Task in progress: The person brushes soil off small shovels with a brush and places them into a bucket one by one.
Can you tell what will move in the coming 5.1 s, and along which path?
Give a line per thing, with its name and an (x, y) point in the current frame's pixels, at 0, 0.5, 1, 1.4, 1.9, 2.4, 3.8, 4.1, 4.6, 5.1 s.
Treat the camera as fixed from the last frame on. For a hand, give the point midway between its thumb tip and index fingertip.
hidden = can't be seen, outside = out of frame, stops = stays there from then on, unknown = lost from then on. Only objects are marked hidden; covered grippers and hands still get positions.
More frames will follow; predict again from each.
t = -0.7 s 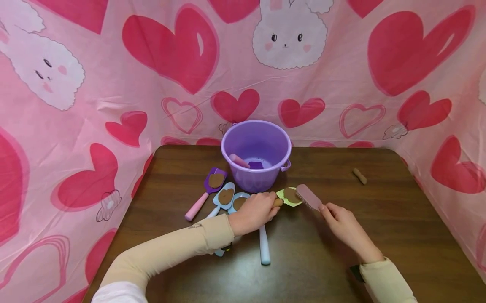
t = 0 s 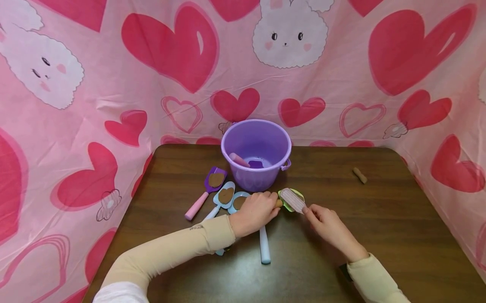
pink cleaning brush: (295, 201) (298, 198) (308, 195) (299, 201) (295, 199) (300, 195) (306, 193) (300, 196) (309, 192) (306, 193)
right hand: (306, 217) (309, 215) (316, 211) (310, 217) (308, 215) (311, 213) (317, 210) (311, 212) (318, 208) (317, 209)

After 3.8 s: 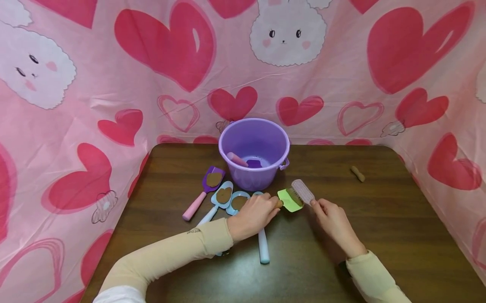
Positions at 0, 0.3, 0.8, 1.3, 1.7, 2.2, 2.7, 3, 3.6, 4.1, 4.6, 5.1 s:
pink cleaning brush: (305, 193) (299, 196) (308, 191) (305, 192) (306, 191) (308, 192) (303, 194) (296, 196) (300, 193) (309, 191) (309, 192) (316, 185)
brown lump of soil: (295, 197) (292, 198) (296, 194) (296, 194) (305, 191) (316, 188) (327, 184) stops
right hand: (316, 209) (310, 211) (317, 207) (316, 208) (316, 208) (318, 208) (313, 210) (308, 211) (312, 210) (317, 208) (318, 208) (326, 203)

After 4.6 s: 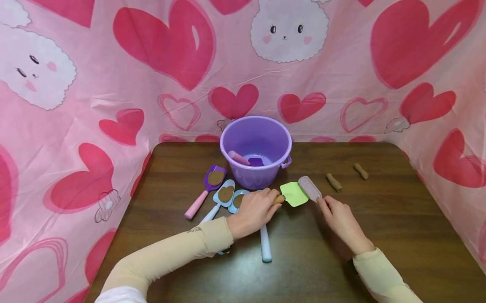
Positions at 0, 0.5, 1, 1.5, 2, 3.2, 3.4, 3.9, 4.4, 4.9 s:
pink cleaning brush: (311, 190) (318, 183) (314, 185) (301, 193) (303, 191) (314, 186) (308, 189) (316, 187) stops

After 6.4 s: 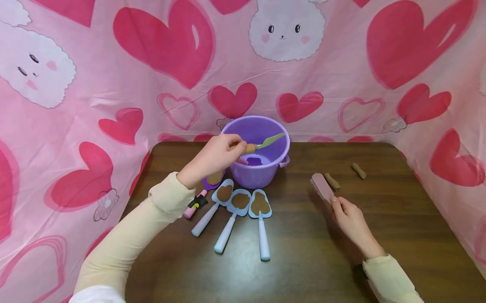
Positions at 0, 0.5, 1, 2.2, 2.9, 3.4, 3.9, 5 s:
green shovel with wooden handle: (258, 146) (254, 153) (258, 159) stops
light blue shovel: (261, 221) (261, 221) (261, 221) (261, 221) (261, 221) (261, 221) (262, 220) (271, 214)
brown lump of soil: (260, 204) (260, 204) (260, 204) (260, 204) (260, 204) (260, 204) (260, 204) (281, 199)
left hand: (245, 149) (240, 151) (250, 154) (252, 152) (265, 195) (268, 229) (270, 240) (270, 224)

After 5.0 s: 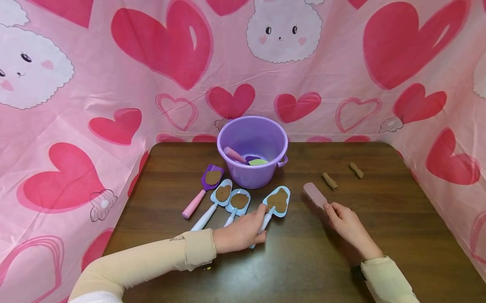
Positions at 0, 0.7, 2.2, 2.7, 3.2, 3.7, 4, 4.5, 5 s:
pink cleaning brush: (317, 197) (314, 193) (295, 192) (297, 190) (295, 190) (296, 188) (289, 192) (297, 189) (294, 188)
light blue shovel: (268, 215) (271, 204) (277, 196) stops
brown lump of soil: (278, 200) (284, 194) (295, 185) (287, 190) (297, 183) (286, 189) (292, 184) (287, 189) (287, 190)
left hand: (267, 224) (264, 212) (272, 204) (272, 204) (273, 203) (272, 203) stops
right hand: (329, 213) (326, 210) (306, 208) (307, 205) (306, 205) (306, 203) (302, 206) (307, 203) (306, 205)

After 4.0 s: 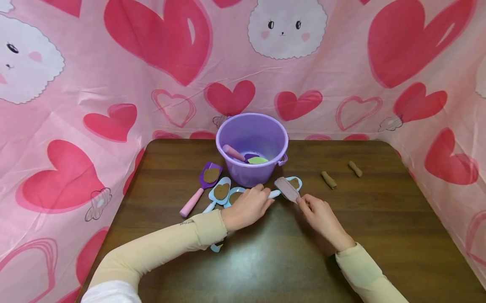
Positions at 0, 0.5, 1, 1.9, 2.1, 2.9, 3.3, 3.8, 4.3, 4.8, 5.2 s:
pink cleaning brush: (289, 191) (297, 188) (294, 188) (301, 186) (304, 185) (298, 190) (306, 186) (300, 188) (291, 190) (303, 185) (291, 191)
brown lump of soil: (293, 183) (287, 189) (287, 189) (292, 186) (293, 186) (314, 172) stops
right hand: (302, 206) (307, 203) (306, 204) (313, 202) (315, 200) (311, 204) (315, 202) (311, 203) (302, 205) (311, 202) (304, 207)

